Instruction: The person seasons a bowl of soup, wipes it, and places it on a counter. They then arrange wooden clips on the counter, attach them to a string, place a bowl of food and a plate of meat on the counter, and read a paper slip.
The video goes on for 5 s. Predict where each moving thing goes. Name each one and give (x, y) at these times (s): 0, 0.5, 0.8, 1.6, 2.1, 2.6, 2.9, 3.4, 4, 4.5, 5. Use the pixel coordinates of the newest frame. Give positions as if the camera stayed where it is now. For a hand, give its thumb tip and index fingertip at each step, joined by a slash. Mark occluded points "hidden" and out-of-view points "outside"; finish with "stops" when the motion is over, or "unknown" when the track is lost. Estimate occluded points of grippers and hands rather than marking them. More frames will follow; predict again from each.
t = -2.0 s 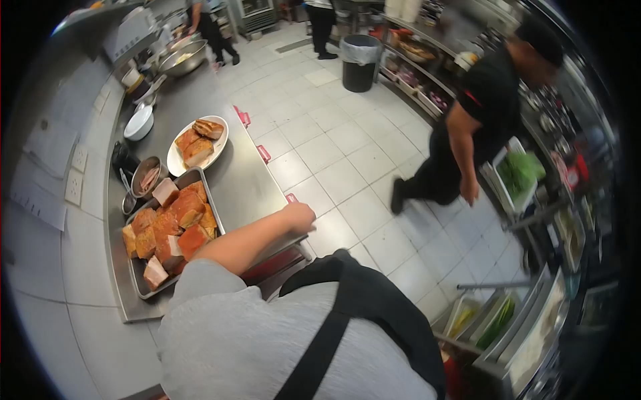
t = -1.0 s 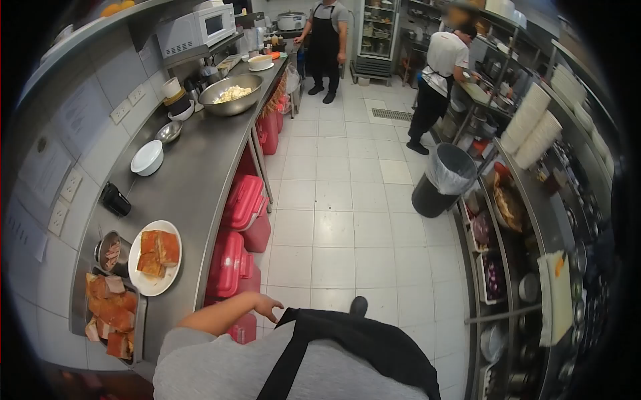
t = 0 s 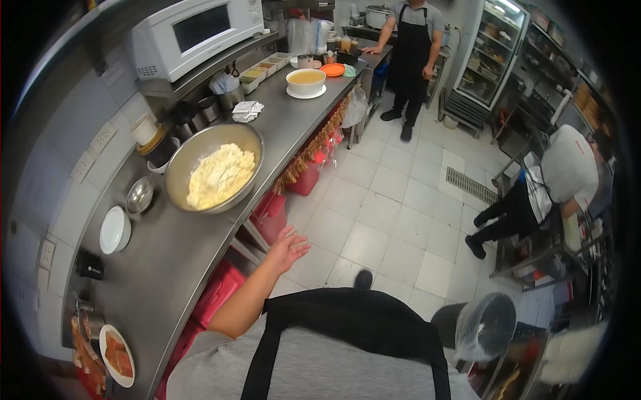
squeeze bottle of dark sauce: hidden hidden (342, 31) (337, 41) (340, 21) (317, 48) (309, 60) (310, 56) (329, 41) (338, 27) (336, 31)
left hand: (295, 233)/(292, 227) (321, 126)/(314, 128) (309, 100)/(299, 103) (309, 93)/(304, 94) (305, 97)/(298, 96) (315, 102)/(308, 102) (319, 107)/(311, 108) (321, 102)/(313, 102) (320, 90)/(312, 92) (329, 93)/(323, 95) (333, 94)/(329, 97)
right hand: (403, 341)/(405, 337) (433, 151)/(433, 151) (378, 43)/(377, 43) (339, 40)/(333, 39) (341, 18)/(337, 16) (327, 46)/(316, 44) (319, 56)/(310, 56) (322, 54)/(311, 54) (329, 36)/(321, 35) (337, 24)/(333, 21) (333, 25)/(332, 23)

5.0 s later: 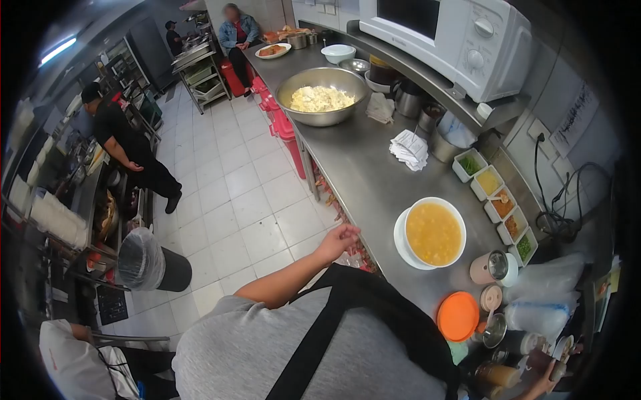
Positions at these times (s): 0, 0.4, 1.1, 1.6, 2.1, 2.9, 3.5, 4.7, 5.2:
white bowl of yellow soup: (434, 233) (434, 233) (435, 234) (426, 224) (421, 220) stops
white underplate: (416, 245) (416, 245) (415, 250) (407, 241) (403, 235) (409, 232) stops
squeeze bottle of dark sauce: (542, 364) (527, 366) (520, 354) (520, 354) (520, 354) hidden hidden hidden hidden
green cloth: (458, 352) (458, 352) (458, 352) (449, 347) (493, 312) (463, 228) (467, 241) (458, 218) (419, 171)
orange plastic plate: (458, 316) (458, 316) (458, 316) (458, 316) (451, 292) (435, 289) stops
left hand: (357, 236)/(359, 231) (363, 235)/(367, 229) (403, 247)/(400, 230) (393, 219)/(394, 207) (388, 212)/(388, 202) (385, 257)/(386, 249) (396, 240)/(403, 191) (399, 180)/(398, 176) (409, 178)/(408, 178)
right hand: (555, 361)/(561, 364) (543, 361)/(555, 358) (543, 368)/(547, 369) (449, 352)/(455, 351) (504, 320)/(499, 327) (457, 244)/(457, 239) (425, 256)/(455, 220) (464, 204)/(468, 197) (415, 179)/(419, 173)

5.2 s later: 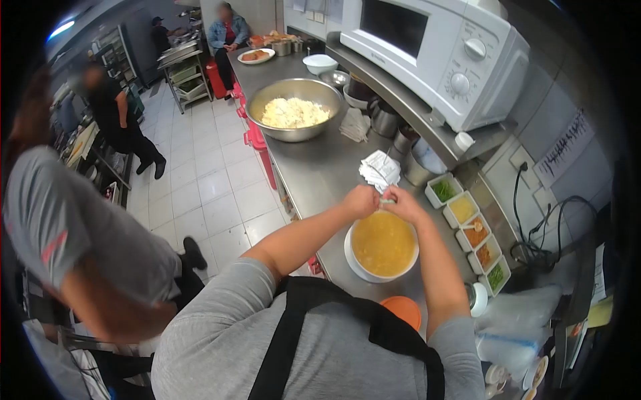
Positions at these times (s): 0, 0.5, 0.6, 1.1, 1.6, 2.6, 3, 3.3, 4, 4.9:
white bowl of yellow soup: (384, 243) (384, 243) (384, 243) (384, 243) (384, 243) (380, 254) (355, 313) (341, 374) outside outside
white underplate: (371, 260) (371, 260) (371, 260) (371, 260) (371, 260) (367, 273) (342, 333) (327, 388) outside outside
green cloth: (386, 199) (386, 203) (390, 203) (420, 239) (417, 279) (436, 258) stops
left hand: (375, 205)/(374, 206) (374, 206)/(374, 206) (374, 205)/(374, 206) (375, 207)/(376, 206) (379, 208)/(375, 205) (346, 237)/(353, 231) (310, 320)/(319, 307) (294, 395)/(304, 379) outside outside
right hand: (382, 207)/(386, 201) (394, 212)/(400, 208) (401, 216)/(407, 212) (417, 244)/(426, 241) (437, 268)/(441, 264) (426, 261)/(410, 257) (404, 315)/(386, 309) (389, 383)/(373, 373) outside outside

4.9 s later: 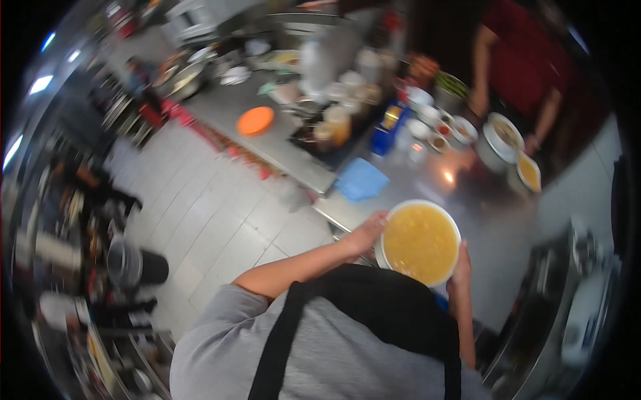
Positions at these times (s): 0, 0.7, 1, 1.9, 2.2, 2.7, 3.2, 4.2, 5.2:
white bowl of yellow soup: (421, 243) (459, 232) (469, 222) (461, 221) (443, 215) (417, 203) (420, 196) stops
white underplate: (403, 255) (444, 242) (456, 235) (445, 230) (429, 224) (407, 213) (410, 208) stops
left hand: (388, 220)/(391, 216) (437, 210)/(439, 208) (447, 204)/(448, 200) (341, 208)/(346, 205) (292, 202)/(299, 199) (243, 201)/(250, 198) (246, 176)/(250, 171) (271, 133)/(267, 118) (276, 145)/(276, 134)
right hand: (464, 242)/(448, 238) (489, 235)/(481, 230) (499, 226)/(491, 222) (468, 246)/(472, 241) (447, 246)/(455, 241) (421, 235)/(431, 233) (505, 194)/(519, 177) (398, 243)/(394, 239) (406, 229)/(403, 224)

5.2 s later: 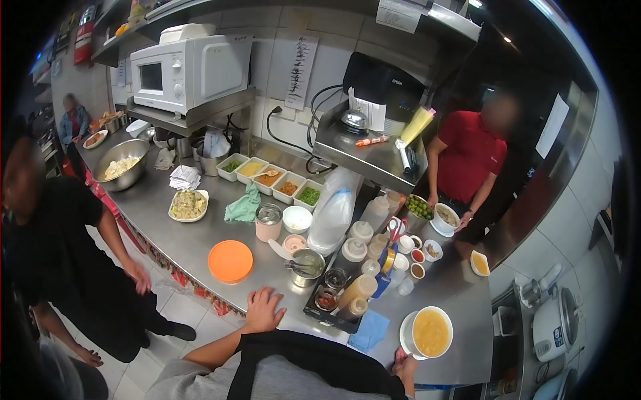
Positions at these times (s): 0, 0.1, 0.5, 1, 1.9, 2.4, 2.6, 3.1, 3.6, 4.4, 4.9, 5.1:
left hand: (284, 312)/(281, 297) (284, 311)/(281, 297) (284, 314)/(282, 299) (282, 295)/(280, 293) (173, 334)/(176, 334) (140, 287)/(141, 287) (131, 254)/(134, 255) (123, 217)/(131, 220) (120, 228)/(122, 230) (177, 280)/(191, 271) (235, 378)/(241, 365) outside/(236, 398)
right hand: (413, 354)/(406, 350) (414, 354)/(407, 350) (414, 353)/(411, 348) (395, 357)/(393, 355) (209, 316)/(198, 299) (182, 288)/(171, 265) (166, 268)/(157, 245) (166, 262)/(160, 243) (164, 259)/(157, 241) (216, 286)/(216, 271) (498, 308)/(500, 306) (466, 322)/(464, 320)

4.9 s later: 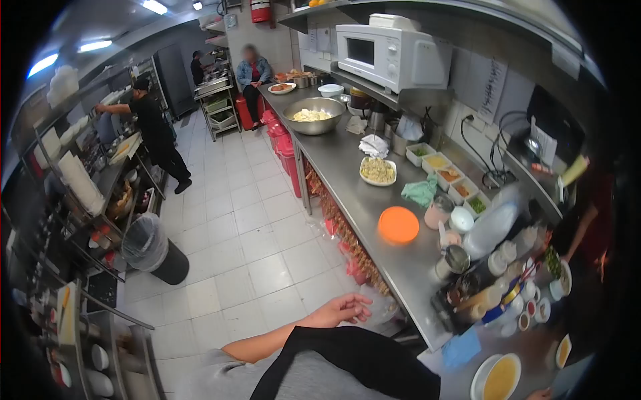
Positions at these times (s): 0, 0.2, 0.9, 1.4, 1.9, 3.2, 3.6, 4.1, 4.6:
white bowl of yellow soup: (501, 378) (501, 378) (501, 378) (501, 378) (497, 376) (537, 365) (552, 351) (555, 345) (555, 345)
white underplate: (484, 378) (484, 378) (484, 378) (484, 378) (481, 384) (521, 374) (538, 358) (543, 351) (543, 351)
wooden clip: hidden hidden (507, 395) (509, 389) (512, 381) (552, 365) hidden hidden hidden
left hand: (360, 309)/(370, 303) (336, 335)/(345, 327) outside/(341, 398) (484, 388)/(474, 380) (482, 385)/(478, 377) (527, 367)/(518, 375) (543, 356)/(533, 363) (544, 353)/(535, 353) (482, 399)/(481, 392)
right hand: (554, 389)/(557, 389) (523, 395)/(523, 393) (516, 394)/(512, 394) (516, 385)/(514, 384) (522, 380)/(520, 380) (536, 390)/(527, 385) (551, 375)/(544, 372) (543, 368)/(544, 367) (532, 335)/(536, 332)

